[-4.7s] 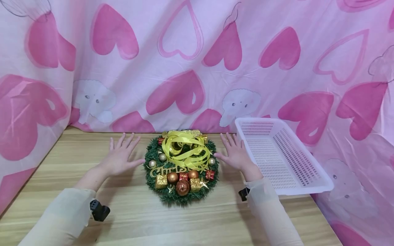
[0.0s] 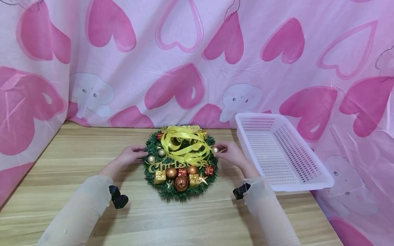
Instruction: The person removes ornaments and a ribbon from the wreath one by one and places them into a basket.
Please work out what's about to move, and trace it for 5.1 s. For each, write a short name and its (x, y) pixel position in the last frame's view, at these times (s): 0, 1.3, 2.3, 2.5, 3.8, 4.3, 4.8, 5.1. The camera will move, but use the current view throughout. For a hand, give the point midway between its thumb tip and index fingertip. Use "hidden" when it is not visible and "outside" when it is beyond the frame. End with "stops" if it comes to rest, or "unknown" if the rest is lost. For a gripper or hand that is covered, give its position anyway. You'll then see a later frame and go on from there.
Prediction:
small gold ball ornament: (215, 150) (230, 132) (255, 129) (260, 129) (260, 153) stops
right hand: (215, 152) (229, 133) (256, 130) (260, 130) (270, 142) (253, 134) (224, 141) (212, 151)

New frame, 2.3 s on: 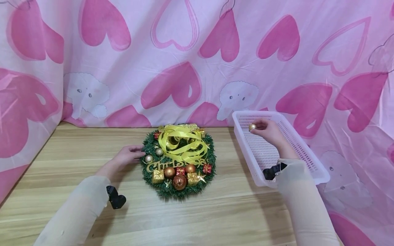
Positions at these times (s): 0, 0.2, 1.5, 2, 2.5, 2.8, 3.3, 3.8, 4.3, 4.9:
small gold ball ornament: (252, 127) (257, 127) (258, 150) stops
right hand: (253, 128) (258, 128) (267, 139) (250, 131) (221, 140) (210, 150) (197, 163) (192, 168) stops

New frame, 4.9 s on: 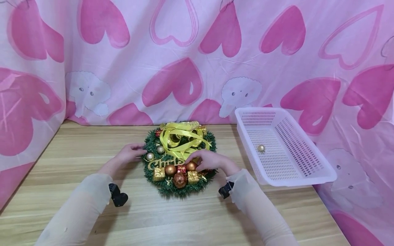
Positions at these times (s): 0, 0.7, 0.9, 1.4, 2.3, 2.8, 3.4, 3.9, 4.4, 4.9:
medium copper ball ornament: (191, 166) (193, 162) (195, 160) (198, 156) (208, 145) (219, 137) (233, 129) (251, 126) (259, 127) (266, 134)
right hand: (192, 169) (193, 164) (195, 162) (198, 158) (208, 145) (218, 138) (234, 129) (252, 126) (260, 127) (268, 134)

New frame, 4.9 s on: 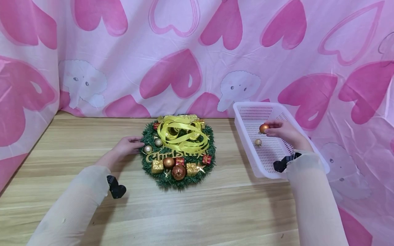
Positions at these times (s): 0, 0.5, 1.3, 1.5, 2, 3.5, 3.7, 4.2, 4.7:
medium copper ball ornament: (264, 128) (264, 136) (266, 168) stops
right hand: (266, 129) (266, 134) (255, 124) (246, 123) (226, 132) (181, 169) (179, 170) (178, 173) (178, 173)

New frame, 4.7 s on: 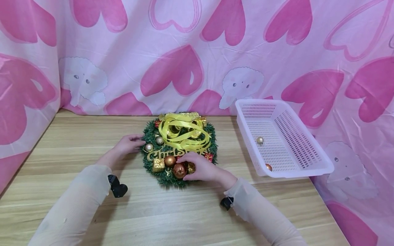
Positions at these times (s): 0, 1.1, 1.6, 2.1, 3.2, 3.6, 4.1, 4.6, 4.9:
large shiny copper ball ornament: (180, 170) (189, 158) (195, 150) (202, 142) (225, 122) (235, 116) (255, 110) (266, 114) (267, 120)
right hand: (180, 172) (189, 159) (195, 152) (202, 144) (226, 123) (237, 117) (257, 110) (269, 115) (269, 121)

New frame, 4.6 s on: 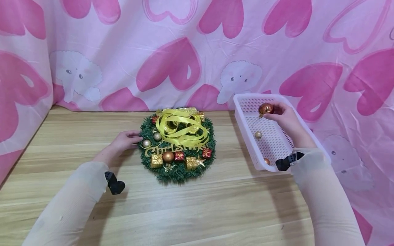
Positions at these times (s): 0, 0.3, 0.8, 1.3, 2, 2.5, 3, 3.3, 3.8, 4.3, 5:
large shiny copper ball ornament: (266, 110) (267, 116) (263, 125) (245, 114) stops
right hand: (267, 110) (268, 116) (268, 119) (266, 114) (233, 112) (211, 122) (191, 134) (182, 140) (172, 147) (167, 153) (166, 158)

